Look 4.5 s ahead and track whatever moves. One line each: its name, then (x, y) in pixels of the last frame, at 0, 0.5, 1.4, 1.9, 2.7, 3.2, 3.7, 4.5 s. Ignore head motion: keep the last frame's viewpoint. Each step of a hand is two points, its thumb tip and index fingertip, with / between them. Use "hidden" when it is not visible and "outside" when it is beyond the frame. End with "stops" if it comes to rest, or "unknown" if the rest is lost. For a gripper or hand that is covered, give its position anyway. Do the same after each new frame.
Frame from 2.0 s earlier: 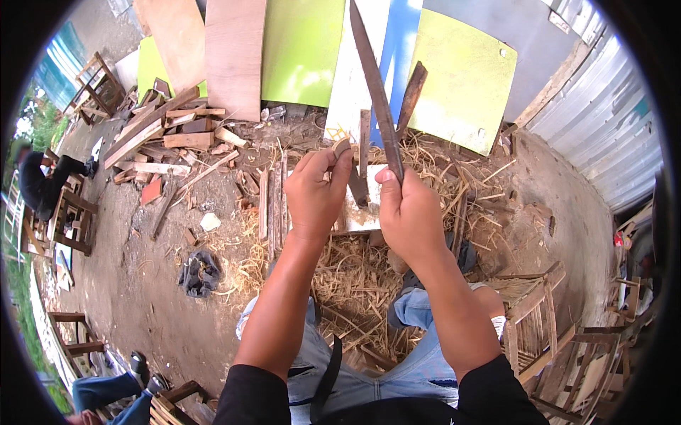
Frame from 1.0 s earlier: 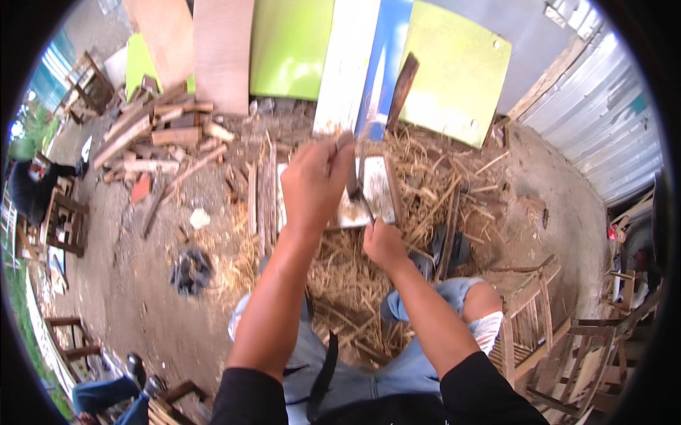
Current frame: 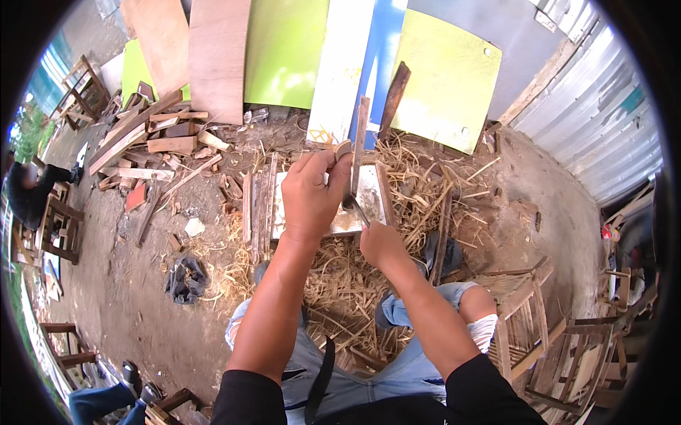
machete with wooden handle: (359, 211) (371, 148) (387, 180) (366, 143) (366, 141) (374, 132) (364, 140) (358, 152)
flat wooden strip: (346, 178) (344, 177) (345, 183) (357, 181) (360, 181) (360, 177) (357, 181) (358, 184)
left hand: (348, 163)/(337, 162) (344, 155)/(334, 155) (349, 167)/(342, 163) (366, 179)/(365, 168) (367, 182)/(366, 170) (365, 181)/(364, 169) (365, 185)/(365, 169) (322, 199)/(310, 173)
right hand: (364, 224)/(370, 236) (374, 199)/(372, 205) (388, 214)/(387, 223) (373, 194)/(380, 210) (373, 188)/(381, 207) (374, 183)/(379, 199) (371, 183)/(380, 198) (368, 190)/(377, 200)

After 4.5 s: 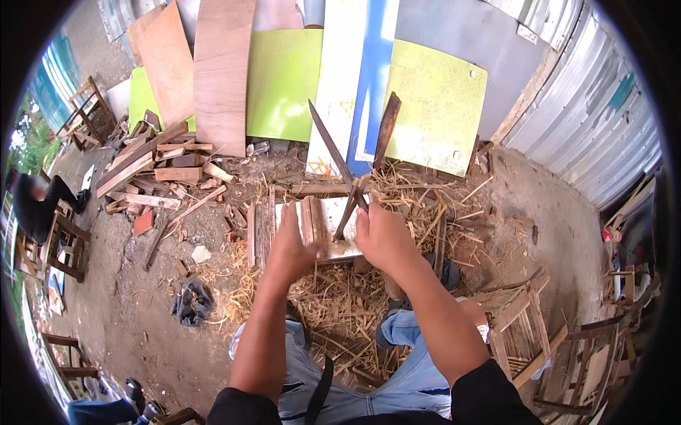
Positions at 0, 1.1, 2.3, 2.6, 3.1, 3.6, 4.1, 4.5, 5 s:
machete with wooden handle: (349, 178) (341, 231) (359, 226) (359, 238) (357, 235) (426, 174) (417, 174) (411, 175) (396, 151)
flat wooden strip: (350, 207) (347, 205) (386, 205) (387, 203) (405, 193) (423, 183) (423, 183) (407, 185) (372, 167)
thin wooden splinter: hidden hidden (373, 207) (345, 191) (299, 167) stops
left hand: (319, 222)/(307, 198) (355, 179)/(344, 164) (328, 191)/(306, 161) (316, 197)/(309, 172) (269, 182)/(268, 169) (257, 196)/(254, 180) (261, 218)/(241, 211) (268, 221)/(253, 208) (328, 209)/(307, 177)
right hand: (359, 212)/(368, 221) (346, 248)/(352, 253) (361, 253)/(367, 261) (360, 258)/(366, 264) (360, 259)/(365, 272) (434, 201)/(438, 207) (419, 192)/(420, 195) (418, 193)/(420, 191) (394, 182)/(400, 181)

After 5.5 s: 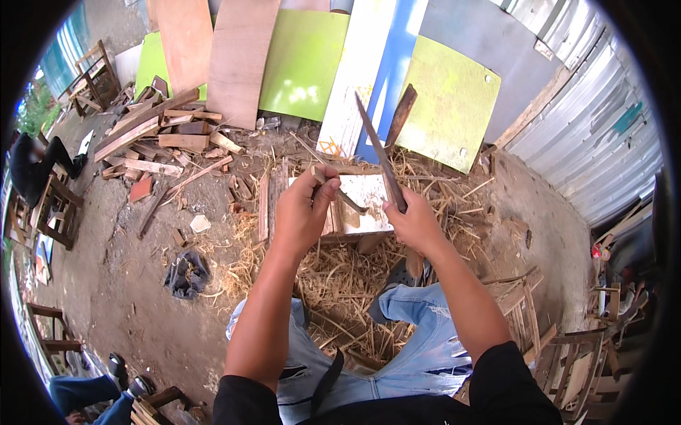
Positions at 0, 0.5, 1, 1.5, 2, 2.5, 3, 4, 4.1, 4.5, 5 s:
machete with wooden handle: (387, 170) (366, 203) (375, 196) (378, 194) (364, 225) (359, 230) (379, 199) (361, 205) (365, 203) (361, 217) (356, 227)
flat wooden strip: (340, 192) (347, 193) (349, 188) (352, 186) (362, 183) stops
left hand: (335, 182)/(333, 178) (346, 183)/(340, 179) (351, 181)/(344, 178) (356, 179)/(347, 173) (369, 173)/(362, 166) (372, 173)/(363, 168) (363, 172)/(356, 168) stops
right hand: (386, 202)/(387, 200) (369, 235)/(370, 234) (373, 231)/(369, 230) (376, 233)/(375, 232) (369, 243)/(362, 254) (362, 246)/(368, 255) (372, 230)/(372, 234) (361, 230)/(357, 243) (363, 229)/(364, 236) (362, 233)/(362, 244) (358, 244)/(360, 253)

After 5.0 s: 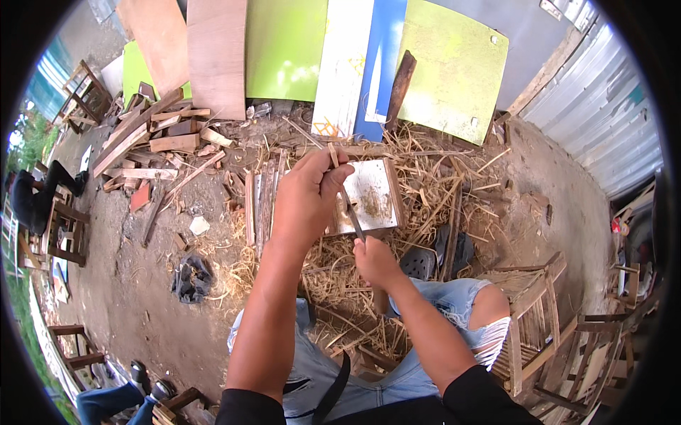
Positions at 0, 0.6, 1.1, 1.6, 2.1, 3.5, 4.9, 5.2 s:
machete with wooden handle: (354, 221) (358, 206) (355, 217) (354, 218) (356, 211) (435, 179) (431, 187) (425, 180)
flat wooden strip: (340, 181) (340, 178) (328, 180) (330, 182) (327, 182) (326, 180) (319, 178) (308, 173)
left hand: (345, 167)/(340, 161) (349, 168)/(343, 159) (333, 165)/(327, 159) (334, 165)/(326, 160) (332, 165)/(323, 161) (245, 153)/(256, 145) (246, 155)/(257, 144) (272, 160)/(281, 155)
right hand: (356, 240)/(361, 250) (363, 228)/(362, 239) (360, 238)/(354, 255) (358, 241)/(361, 252) (359, 246)/(364, 254) (424, 199)/(414, 206) (414, 213)/(410, 208) (415, 211)/(411, 210)

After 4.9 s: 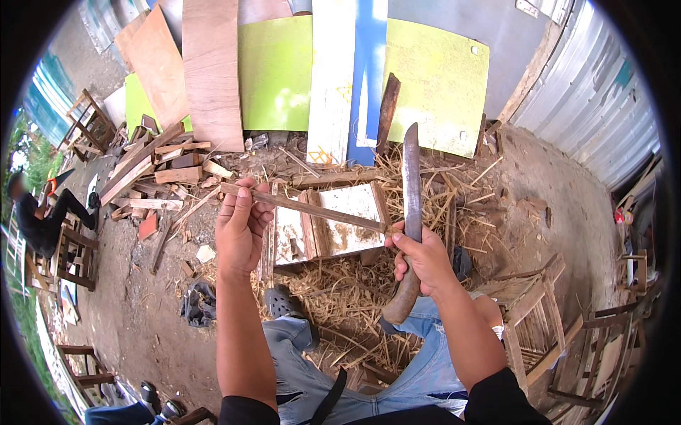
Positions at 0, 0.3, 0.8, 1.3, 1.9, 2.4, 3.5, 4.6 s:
machete with wooden handle: (412, 207) (408, 201) (346, 217) (337, 195) (336, 192) (333, 218) (346, 252) (331, 217)
flat wooden strip: (306, 208) (295, 205) (321, 226) (328, 227) (328, 226) (325, 225) (320, 226) (319, 222)
left hand: (241, 191)/(250, 180) (262, 195)/(270, 190) (315, 215)/(304, 215) (321, 216)/(315, 212) (322, 218)/(317, 211) (314, 215)/(306, 212) (304, 212)/(298, 213) (306, 212)/(301, 193)
right hand: (397, 233)/(394, 229) (399, 232)/(397, 230) (358, 253)/(359, 247) (345, 233)/(339, 236) (342, 232)/(344, 243) (344, 250)/(342, 251) (356, 276)/(361, 279) (343, 257)/(343, 253)

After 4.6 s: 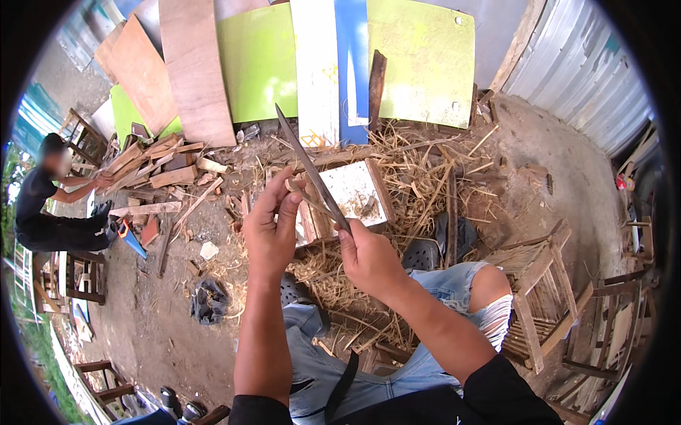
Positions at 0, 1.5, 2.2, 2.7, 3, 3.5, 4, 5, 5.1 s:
machete with wooden handle: (326, 197) (327, 229) (331, 228) (347, 232) (354, 230) (424, 168) (392, 145) (342, 206) (335, 190)
flat wooden strip: (313, 202) (319, 214) (319, 210) (315, 210) (299, 206) (317, 183) (373, 198) (324, 196) (325, 196)
left hand: (298, 193)/(292, 174) (287, 204)/(286, 194) (287, 202)/(287, 190) (283, 200)/(283, 190) (248, 195)/(250, 183) (234, 192)/(237, 176) (366, 209)/(365, 187) (314, 194)/(307, 193) (313, 194)/(307, 194)
right hand: (342, 235)/(342, 232) (344, 258)/(348, 256) (351, 253)/(355, 253) (361, 265)/(362, 263) (364, 254)/(369, 257) (417, 178)/(410, 192) (391, 187)/(390, 184) (351, 235)/(351, 225) (348, 233)/(348, 223)

